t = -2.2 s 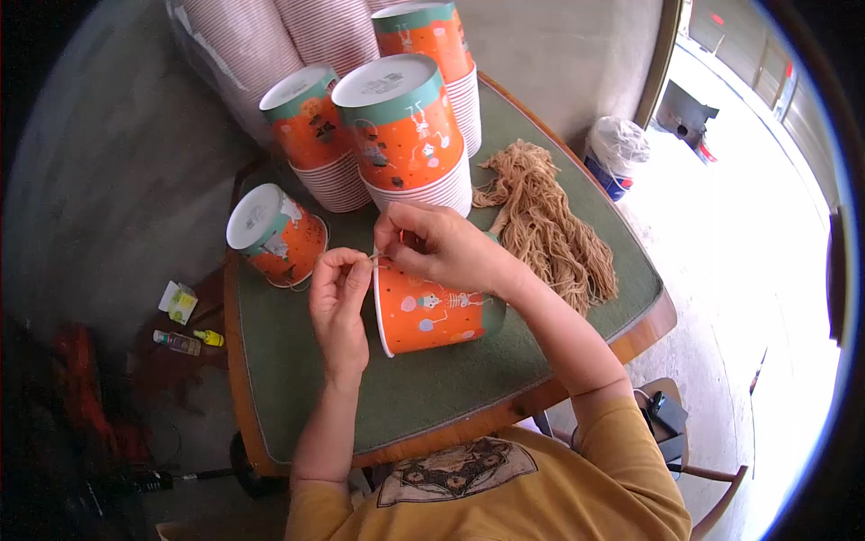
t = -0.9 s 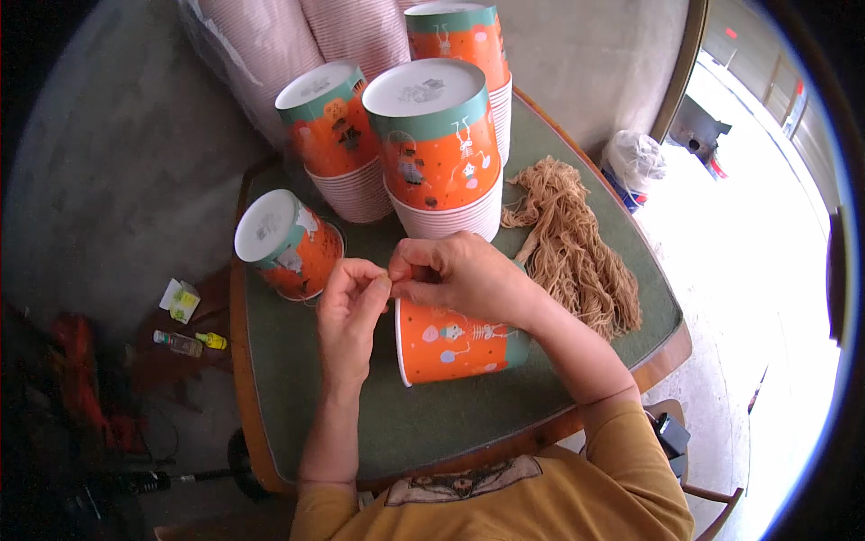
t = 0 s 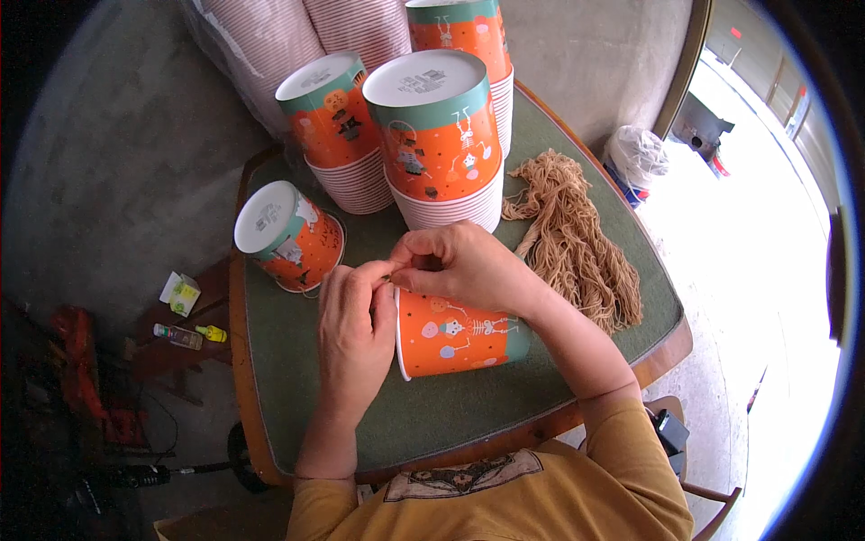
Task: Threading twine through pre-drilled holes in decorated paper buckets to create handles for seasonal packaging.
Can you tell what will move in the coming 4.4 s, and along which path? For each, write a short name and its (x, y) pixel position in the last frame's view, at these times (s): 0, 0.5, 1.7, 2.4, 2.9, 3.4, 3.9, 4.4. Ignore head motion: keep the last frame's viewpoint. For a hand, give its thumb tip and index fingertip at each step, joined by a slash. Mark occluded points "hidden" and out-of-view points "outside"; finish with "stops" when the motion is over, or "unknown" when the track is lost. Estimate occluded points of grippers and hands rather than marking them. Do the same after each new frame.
left hand: (387, 290)/(385, 267) (383, 289)/(377, 281) (385, 284)/(382, 281) (385, 300)/(378, 291) (393, 293)/(382, 286) (381, 281)/(386, 284) stops

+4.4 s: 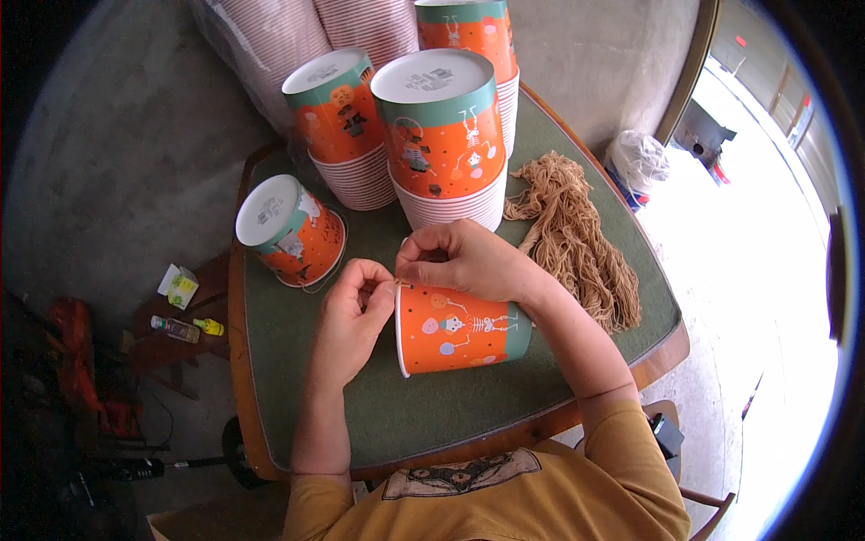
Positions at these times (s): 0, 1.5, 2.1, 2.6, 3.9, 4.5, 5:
orange Halloween paper bucket: (459, 322) (461, 323) (462, 318) (363, 285) (380, 288) (371, 296) (366, 299)
twine handle strand: (397, 280) (402, 286) (409, 263) (377, 227) (412, 260) (400, 279) (398, 275)
left hand: (390, 284)/(390, 285) (389, 299)/(386, 299) (413, 318)/(386, 286) (354, 307)/(359, 276) (395, 341)/(413, 310) (405, 357)/(404, 335) (415, 353)/(410, 341)
right hand: (408, 276)/(407, 277) (418, 278)/(416, 270) (421, 259)/(417, 252) (433, 249)/(434, 243) (431, 325)/(441, 320) (436, 339)/(440, 325) (430, 343)/(443, 326)

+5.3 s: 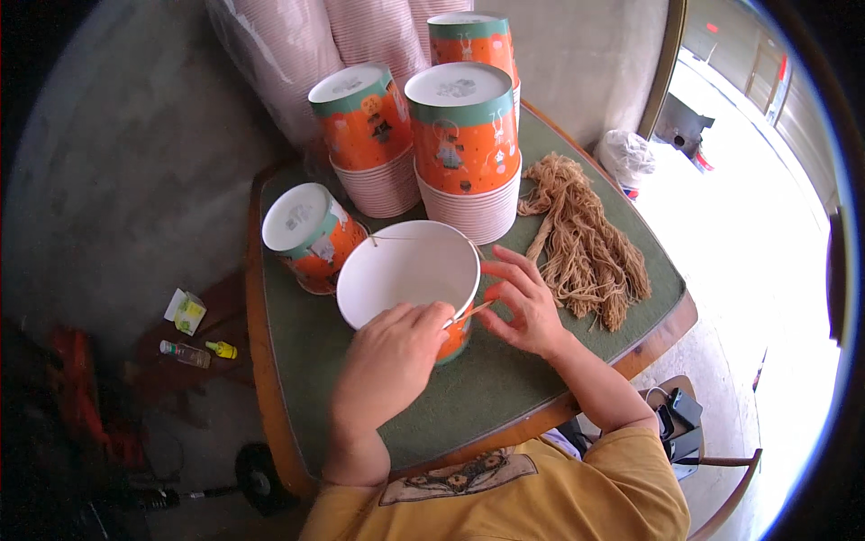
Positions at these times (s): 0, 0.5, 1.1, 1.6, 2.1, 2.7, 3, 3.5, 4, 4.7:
orange Halloween paper bucket: (409, 284) (414, 342) (447, 280) (467, 270) (451, 261) (273, 249) (260, 256) (284, 260) (322, 239) (337, 242)
orange Halloween paper bucket: (311, 237) (311, 237) (318, 241) (308, 287) (315, 284) (329, 321) stops
twine handle strand: (439, 241) (434, 286) (505, 323) (426, 278) (379, 265) (366, 260) (336, 279) (344, 287) (381, 269) (389, 268)
left hand: (442, 334)/(444, 317) (361, 268)/(370, 245) (303, 256)/(294, 244) (262, 326)/(248, 319) (299, 310)/(278, 286) (288, 315)/(216, 270) (267, 316)/(215, 280) (263, 308)/(247, 281) (325, 278)/(282, 269) (347, 278)/(295, 274)
right hand: (481, 314)/(495, 301) (483, 353)/(486, 329) (506, 261)/(486, 263) (518, 261)/(493, 261) (506, 248)/(476, 248) (354, 219)/(354, 229) (336, 274)/(351, 274) (348, 293)/(362, 286) (378, 255)/(391, 255) (389, 257)/(405, 257)

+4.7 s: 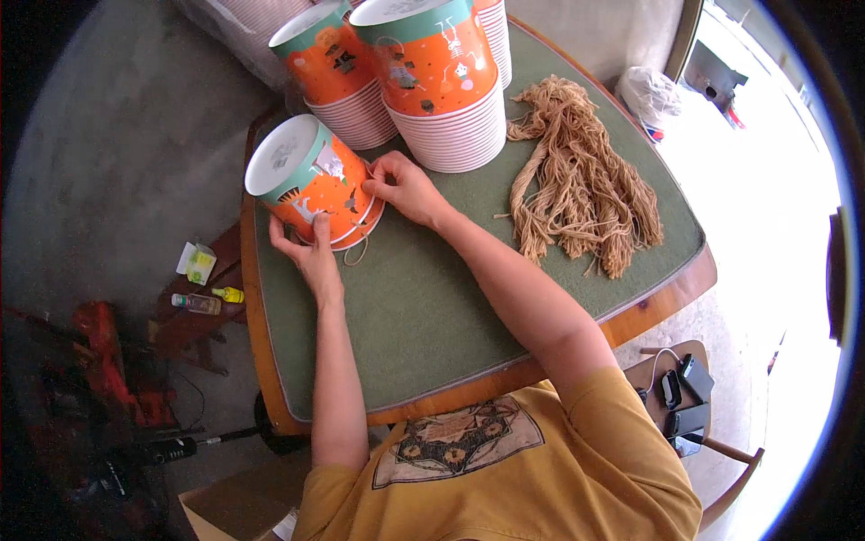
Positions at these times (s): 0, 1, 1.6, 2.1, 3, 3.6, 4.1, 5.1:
orange Halloween paper bucket: (311, 179) (232, 154) (279, 193) (284, 196) (289, 198) (289, 198) (274, 197) (274, 194)
orange Halloween paper bucket: (354, 233) (307, 215) (333, 238) (338, 244) (336, 244) (335, 246) (319, 243) (318, 233)
twine handle strand: (368, 200) (325, 160) (348, 201) (352, 200) (355, 200) (354, 198) (337, 198) hidden
left hand: (321, 213)/(273, 214) (226, 183)/(207, 185) (284, 219)/(259, 219) (297, 230)/(264, 221) (302, 231)/(267, 222) (306, 233)/(268, 226) (289, 231)/(257, 225) (283, 230)/(256, 225)
right hand: (366, 188)/(385, 188) (324, 167)/(344, 165) (346, 198)/(363, 198) (351, 212)/(367, 208) (354, 214)/(372, 210) (352, 212)/(368, 203) (336, 209)/(347, 205) (393, 114)/(383, 77)

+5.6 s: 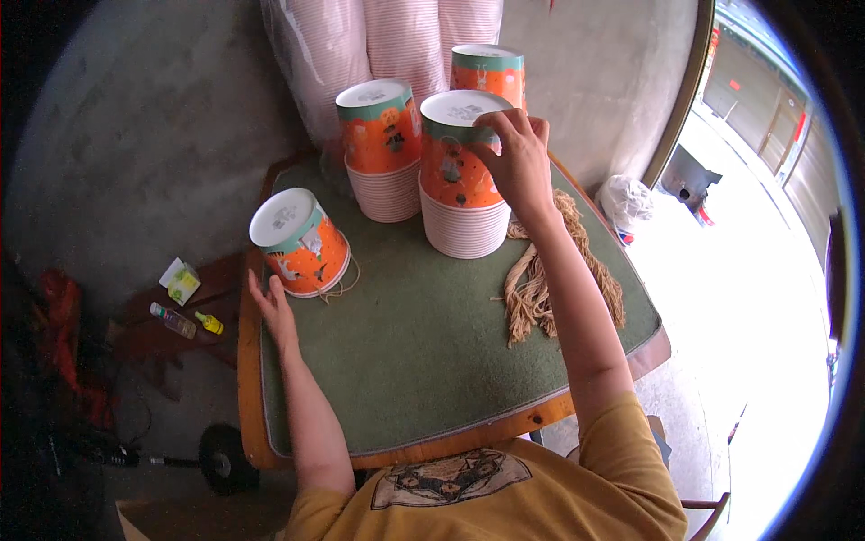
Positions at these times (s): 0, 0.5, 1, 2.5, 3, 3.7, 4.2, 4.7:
orange Halloween paper bucket: (464, 149) (473, 96) (491, 136) (406, 271) (435, 277) (423, 288) (414, 280) (416, 281)
left hand: (272, 277)/(250, 269) (257, 280)/(240, 273) (289, 304)/(260, 276) (372, 309)/(369, 296) (391, 329)/(389, 309) (375, 249)/(396, 256) (382, 255)/(391, 249) (372, 245)/(384, 243)
right hand: (475, 147)/(483, 121) (515, 92)/(526, 74) (548, 231)/(566, 224) (447, 317)/(453, 310) (498, 263)/(495, 278) (487, 268)/(479, 285) (490, 265)/(471, 280) (480, 280)/(476, 294)

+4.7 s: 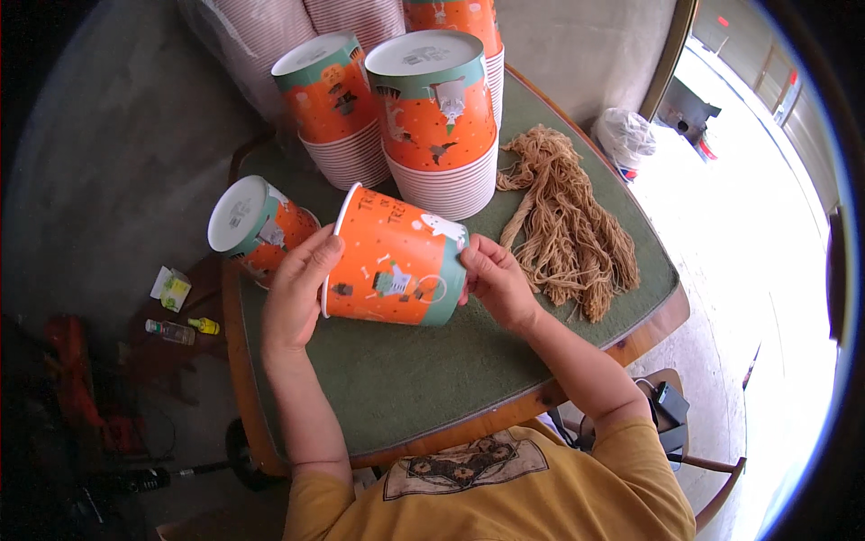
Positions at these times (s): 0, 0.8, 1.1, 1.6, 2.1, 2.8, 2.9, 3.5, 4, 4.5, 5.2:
orange Halloween paper bucket: (395, 257) (404, 248) (407, 253) (353, 227) (377, 247) (381, 249) (380, 246) (398, 247) (450, 262) (425, 263) (378, 246)
left hand: (327, 234)/(346, 225) (440, 346)/(465, 308) (453, 353)/(467, 320) (269, 227)/(279, 213) (308, 229)/(323, 222) (315, 219)/(323, 207) (312, 218)/(320, 205) (486, 323)/(474, 261) (380, 295)/(330, 221) (350, 322)/(289, 218) (302, 254)/(310, 248)
right hand: (466, 251)/(464, 267) (464, 248)/(438, 250) (472, 248)/(441, 247) (447, 273)/(443, 223) (436, 303)/(437, 244) (410, 311)/(410, 223) (396, 319)/(388, 226) (466, 237)/(435, 228) (467, 244)/(437, 237) (449, 235)/(420, 236) (460, 225)/(442, 239)

